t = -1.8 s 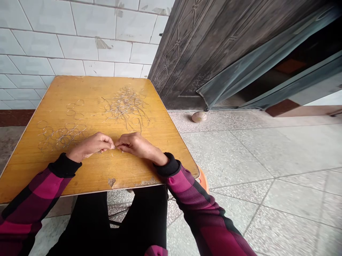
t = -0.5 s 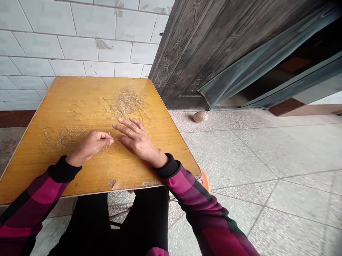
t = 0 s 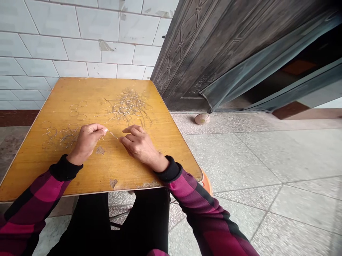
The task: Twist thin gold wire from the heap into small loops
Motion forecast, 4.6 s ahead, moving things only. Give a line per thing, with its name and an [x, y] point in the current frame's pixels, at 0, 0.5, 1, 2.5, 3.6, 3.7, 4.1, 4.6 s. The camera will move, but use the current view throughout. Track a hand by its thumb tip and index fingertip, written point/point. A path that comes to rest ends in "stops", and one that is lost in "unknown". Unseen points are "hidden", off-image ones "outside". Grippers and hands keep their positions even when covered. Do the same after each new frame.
thin gold wire strand: [113, 135] [111, 133] [116, 147] [118, 137] [118, 141] stops
left hand: [108, 130]/[107, 133] [102, 125]/[102, 128] [106, 134]/[105, 138] [116, 135]/[115, 139] [116, 139]/[118, 140] [118, 141]/[117, 142] [115, 137]/[113, 141] [114, 137]/[114, 144]
right hand: [124, 139]/[121, 143] [119, 142]/[118, 144] [128, 147]/[132, 151] [120, 141]/[126, 150] [117, 144]/[122, 152] [116, 144]/[122, 153] [114, 147]/[116, 150] [120, 147]/[122, 153]

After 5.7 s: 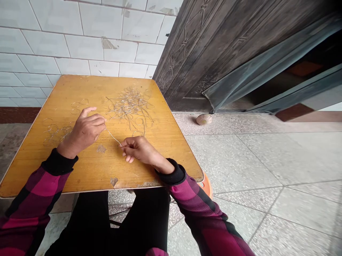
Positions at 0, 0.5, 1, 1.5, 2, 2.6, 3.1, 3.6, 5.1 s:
thin gold wire strand: [114, 138] [111, 137] [116, 139] [120, 144] [120, 137] [126, 144] [131, 149] [157, 143] [156, 141]
left hand: [101, 124]/[103, 132] [98, 122]/[99, 128] [111, 132]/[110, 140] [112, 134]/[110, 141] [115, 134]/[119, 127] [116, 132]/[114, 135] [118, 134]/[117, 137] [115, 135]/[114, 137] [87, 131]/[88, 135]
right hand: [122, 150]/[121, 151] [130, 145]/[130, 146] [121, 144]/[119, 147] [123, 145]/[122, 151] [118, 140]/[120, 143] [127, 127]/[128, 133] [125, 135]/[131, 141] [154, 131]/[158, 136] [108, 151]/[107, 152]

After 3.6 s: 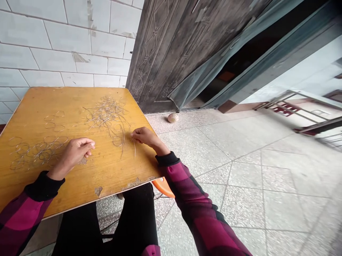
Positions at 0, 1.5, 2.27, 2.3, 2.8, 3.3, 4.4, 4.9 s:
thin gold wire strand: hidden [62, 161] [85, 142] [85, 142] [89, 147] [91, 150] [92, 142] [95, 143]
left hand: [95, 144]/[95, 147] [66, 145]/[67, 149] [78, 139]/[79, 140] [78, 139]/[79, 140] [85, 144]/[85, 141] [89, 156]/[93, 149] [87, 145]/[91, 137] [89, 145]/[92, 139]
right hand: [131, 135]/[135, 139] [89, 161]/[89, 163] [87, 145]/[89, 148] [87, 146]/[89, 148] [91, 147]/[93, 150] [93, 149]/[93, 151] [97, 139]/[99, 141] [96, 142]/[98, 145]

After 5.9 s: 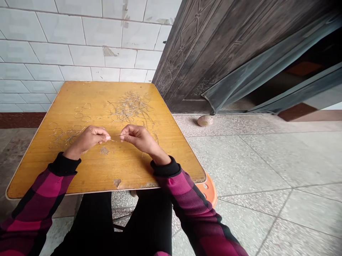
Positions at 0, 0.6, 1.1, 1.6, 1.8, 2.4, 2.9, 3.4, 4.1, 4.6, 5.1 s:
thin gold wire strand: [115, 140] [92, 127] [115, 134] [106, 134] [102, 135] [110, 129] [115, 143] [116, 140] [116, 144] stops
left hand: [110, 138]/[108, 142] [89, 118]/[91, 122] [114, 132]/[114, 139] [103, 123]/[104, 130] [99, 120]/[100, 127] [104, 122]/[104, 129] [113, 129]/[113, 128] [114, 130]/[115, 134] [113, 129]/[112, 136] stops
right hand: [120, 138]/[122, 138] [120, 134]/[122, 133] [114, 136]/[113, 135] [108, 141]/[109, 148] [105, 143]/[107, 150] [114, 137]/[115, 138] [114, 136]/[115, 137] [116, 134]/[118, 137] [113, 137]/[116, 135] [114, 136]/[119, 133] [115, 136]/[113, 131]

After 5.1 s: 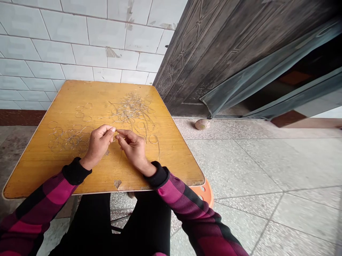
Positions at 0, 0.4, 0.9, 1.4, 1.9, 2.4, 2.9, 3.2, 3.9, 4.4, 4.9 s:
thin gold wire strand: [119, 144] [119, 144] [119, 145] [122, 148] [123, 150] [125, 153] [124, 150] [119, 145] [120, 145] [118, 145] [118, 148]
left hand: [114, 129]/[113, 137] [115, 129]/[113, 138] [114, 128]/[114, 136] [116, 128]/[115, 135] [120, 132]/[118, 139] [121, 135]/[120, 142] [119, 132]/[118, 139] [117, 132]/[116, 138] [118, 134]/[118, 137] [116, 131]/[115, 134] [118, 131]/[118, 133]
right hand: [117, 137]/[115, 131] [117, 137]/[114, 132] [116, 137]/[118, 133] [115, 140]/[115, 138] [118, 139]/[118, 143] [118, 140]/[120, 143] [119, 137]/[116, 141] [117, 137]/[118, 141] [117, 137]/[120, 141] [117, 137]/[116, 136] [118, 140]/[118, 140]

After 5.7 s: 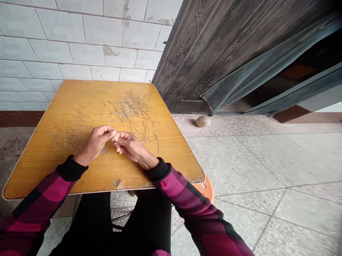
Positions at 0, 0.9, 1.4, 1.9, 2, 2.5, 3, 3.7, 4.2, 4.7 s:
left hand: [117, 131]/[115, 136] [115, 129]/[114, 133] [111, 126]/[110, 130] [111, 128]/[109, 133] [110, 127]/[109, 132] [111, 127]/[110, 133] [109, 126]/[107, 134] [108, 126]/[108, 131] [115, 133]/[112, 139] [112, 131]/[110, 138]
right hand: [114, 137]/[113, 140] [112, 138]/[112, 140] [115, 136]/[116, 138] [116, 133]/[117, 136] [116, 134]/[115, 134] [110, 141]/[108, 138] [109, 141]/[107, 141] [116, 134]/[115, 133] [116, 137]/[115, 138] [115, 138]/[116, 139]

